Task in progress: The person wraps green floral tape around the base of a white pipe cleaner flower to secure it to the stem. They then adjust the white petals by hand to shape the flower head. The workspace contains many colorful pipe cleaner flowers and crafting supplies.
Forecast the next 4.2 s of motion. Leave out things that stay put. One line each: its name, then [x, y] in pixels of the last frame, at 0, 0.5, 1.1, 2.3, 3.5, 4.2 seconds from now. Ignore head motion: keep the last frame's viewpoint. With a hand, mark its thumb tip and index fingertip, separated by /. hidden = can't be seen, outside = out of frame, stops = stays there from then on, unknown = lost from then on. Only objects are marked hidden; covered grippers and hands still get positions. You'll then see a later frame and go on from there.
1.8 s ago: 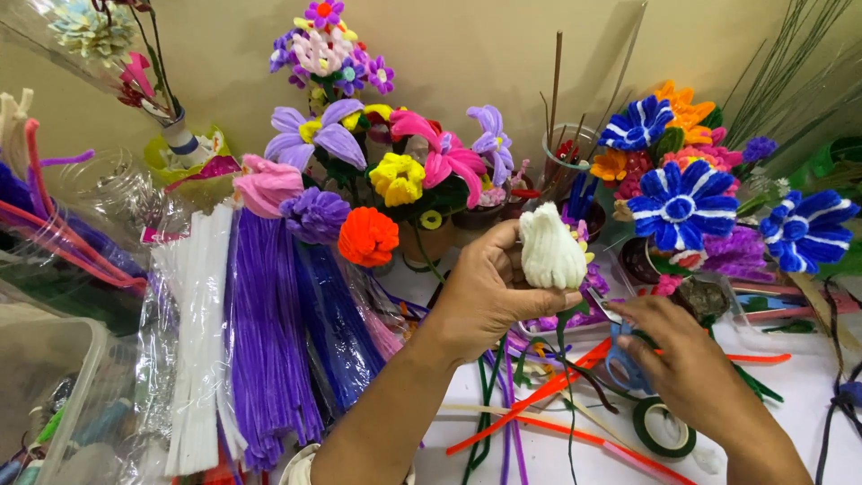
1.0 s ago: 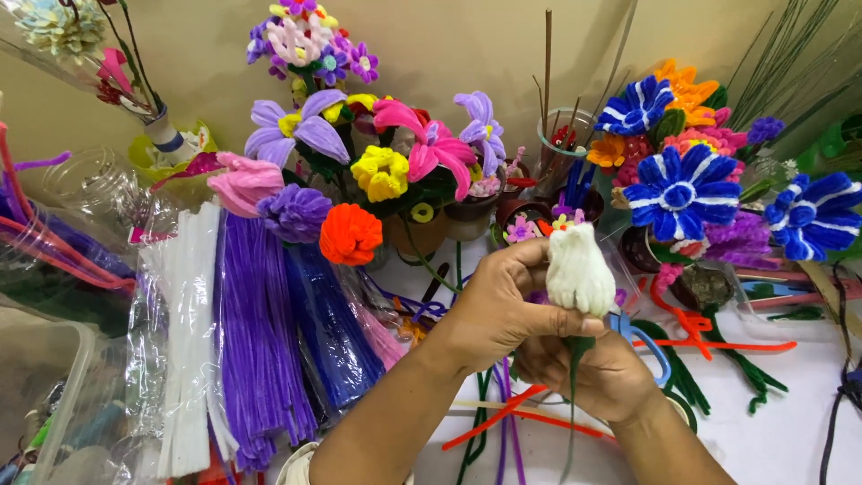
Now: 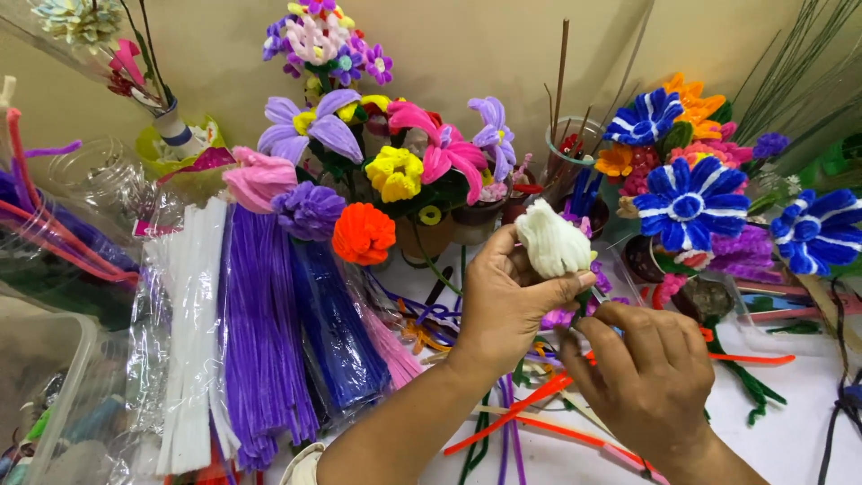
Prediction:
white pipe cleaner flower with green stem: [556, 247] [554, 245] [547, 240] [596, 258] [563, 277] [548, 288]
left hand: [593, 279]/[562, 231] [590, 275]/[560, 232] [583, 268]/[550, 225] [607, 318]/[581, 214] [619, 320]/[583, 250] [616, 313]/[616, 281]
right hand: [559, 330]/[584, 324] [555, 319]/[587, 314] [567, 308]/[585, 311] [612, 315]/[627, 263] [606, 304]/[620, 278] [598, 309]/[600, 277]

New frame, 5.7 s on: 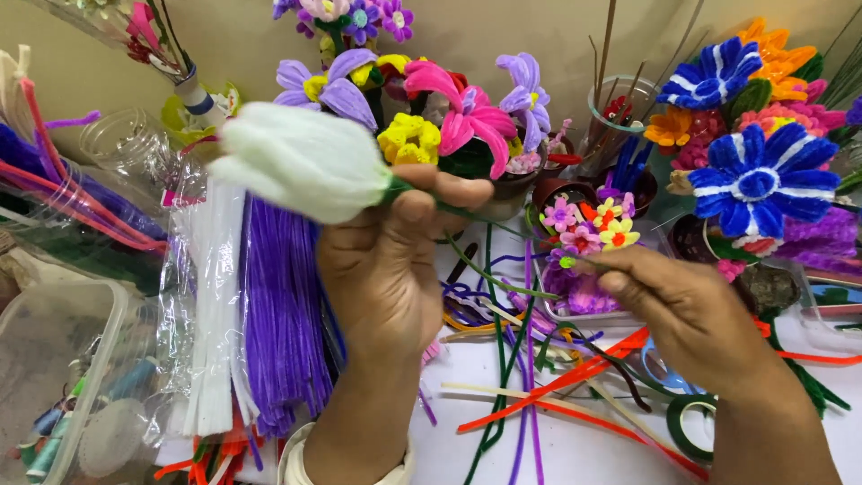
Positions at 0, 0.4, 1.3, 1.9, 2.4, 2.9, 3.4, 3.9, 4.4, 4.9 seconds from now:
white pipe cleaner flower with green stem: [317, 168] [334, 161] [550, 193] [704, 253] [697, 260] [704, 282] [687, 298] [683, 230] [644, 205] [667, 216]
left hand: [420, 198]/[431, 173] [431, 201]/[438, 177] [560, 297]/[602, 280] [647, 305]/[612, 322] [635, 306]/[629, 307] [623, 284]/[634, 272] [662, 337]/[647, 321] [629, 293]/[640, 248] [617, 274]/[624, 229] [609, 273]/[622, 232]
right hand: [608, 288]/[580, 257] [599, 310]/[559, 297] [715, 331]/[629, 254] [674, 256]/[695, 194] [726, 308]/[735, 162] [737, 305]/[778, 271] [724, 312]/[735, 284] [839, 263]/[824, 184] [625, 271]/[614, 239] [666, 272]/[674, 260]

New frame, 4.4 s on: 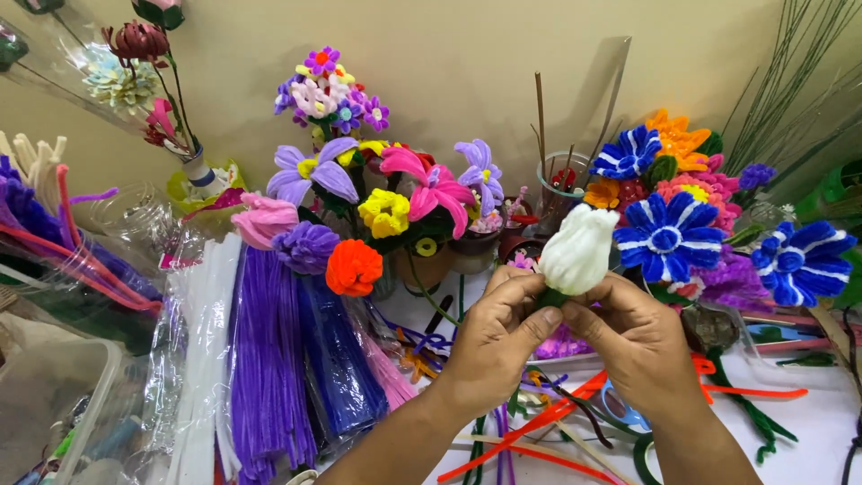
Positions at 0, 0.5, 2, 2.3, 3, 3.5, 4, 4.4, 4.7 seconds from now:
white pipe cleaner flower with green stem: [576, 256] [596, 265] [598, 254] [591, 256] [606, 254] [605, 265] [575, 256] [612, 254] [593, 245]
left hand: [558, 313]/[563, 276] [554, 313]/[562, 278] [549, 301]/[550, 297] [554, 318]/[559, 325] [558, 306]/[554, 300] [555, 322]/[573, 321] [562, 330]/[581, 333] [568, 309]/[585, 319] [556, 297]/[565, 323]
right hand: [568, 311]/[558, 285] [601, 311]/[606, 300] [585, 305]/[575, 280] [581, 310]/[576, 289] [576, 301]/[579, 271] [577, 318]/[561, 291] [570, 317]/[540, 304] [578, 300]/[576, 283] [566, 304]/[561, 290]

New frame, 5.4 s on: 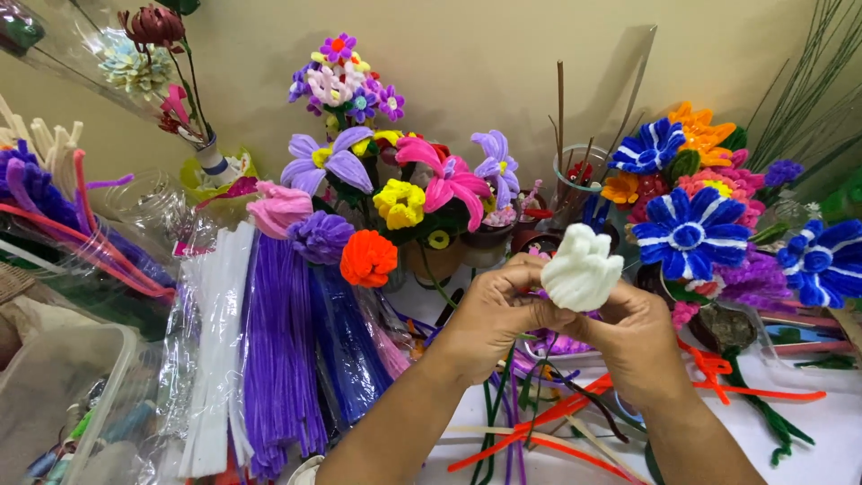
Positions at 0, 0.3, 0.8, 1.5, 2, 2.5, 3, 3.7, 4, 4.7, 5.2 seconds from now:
white pipe cleaner flower with green stem: [580, 273] [550, 245] [607, 286] [615, 292] [616, 314] [626, 361] [604, 339] [632, 327] [628, 317] [547, 252] [544, 248]
left hand: [571, 312]/[572, 287] [549, 284]/[554, 267] [578, 312]/[581, 293] [588, 333]/[593, 313] [588, 357]/[607, 349] [594, 382]/[614, 366] [567, 369]/[592, 376] [605, 362]/[627, 347] [605, 371]/[618, 357] [567, 297]/[565, 289] [566, 296]/[557, 264]
right hand: [555, 316]/[558, 280] [571, 300]/[563, 289] [624, 311]/[658, 279] [691, 326]/[680, 268] [649, 340]/[667, 280] [647, 322]/[615, 332] [665, 360]/[647, 313] [651, 312]/[627, 278] [648, 297]/[620, 264] [575, 303]/[561, 292] [573, 310]/[571, 271]

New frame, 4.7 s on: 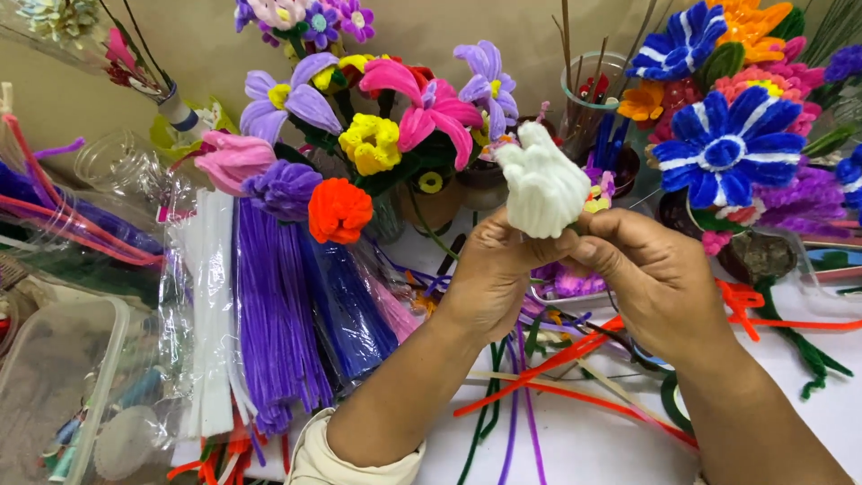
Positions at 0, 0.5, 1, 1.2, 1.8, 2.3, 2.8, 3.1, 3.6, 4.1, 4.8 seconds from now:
white pipe cleaner flower with green stem: [544, 189] [539, 185] [551, 189] [532, 175] [421, 133] [234, 148] [154, 161] [107, 180] [117, 178] [121, 175] [81, 182]
left hand: [568, 241]/[566, 232] [565, 241]/[556, 203] [580, 252]/[569, 205] [560, 239]/[549, 201] [470, 198]/[467, 173] [332, 200]/[331, 174] [250, 211]/[258, 180] [213, 215]/[221, 187] [216, 219]/[222, 189] [226, 211]/[228, 184] [194, 210]/[197, 187]
right hand: [579, 246]/[564, 234] [573, 257]/[573, 209] [582, 259]/[590, 245] [567, 269]/[572, 220] [574, 261]/[542, 221] [580, 264]/[551, 265] [562, 255]/[549, 238] [549, 237]/[560, 228] [579, 219]/[572, 217] [556, 219]/[552, 211] [542, 235]/[547, 231]

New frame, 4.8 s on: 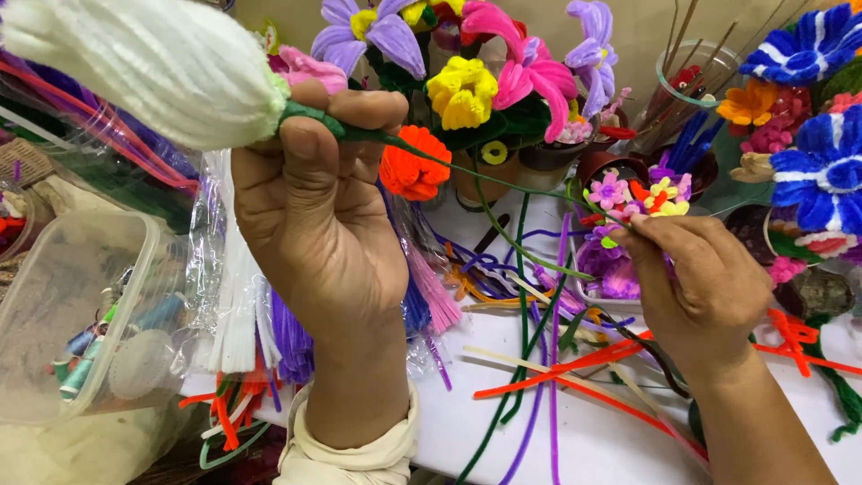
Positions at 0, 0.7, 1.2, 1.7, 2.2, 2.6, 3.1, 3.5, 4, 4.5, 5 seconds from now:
white pipe cleaner flower with green stem: [168, 74] [187, 81] [237, 87] [200, 85] [265, 65] [239, 61] [240, 61] [234, 59] [163, 53] [195, 52] [173, 55]
left hand: [307, 128]/[307, 103] [327, 142]/[337, 107] [371, 152]/[375, 112] [324, 135]/[327, 108] [339, 134]/[348, 91] [302, 126]/[320, 83] [310, 139]/[352, 83] [307, 137]/[355, 67] [250, 118]/[281, 50] [275, 118]/[312, 62] [264, 114]/[290, 60]
right hand: [626, 230]/[637, 227] [668, 218]/[666, 253] [674, 202]/[644, 263] [662, 210]/[681, 215] [700, 224]/[688, 257] [662, 242]/[647, 245] [665, 264]/[664, 273] [643, 280]/[648, 298] [622, 295]/[608, 323] [624, 252]/[623, 239] [616, 252]/[631, 230]

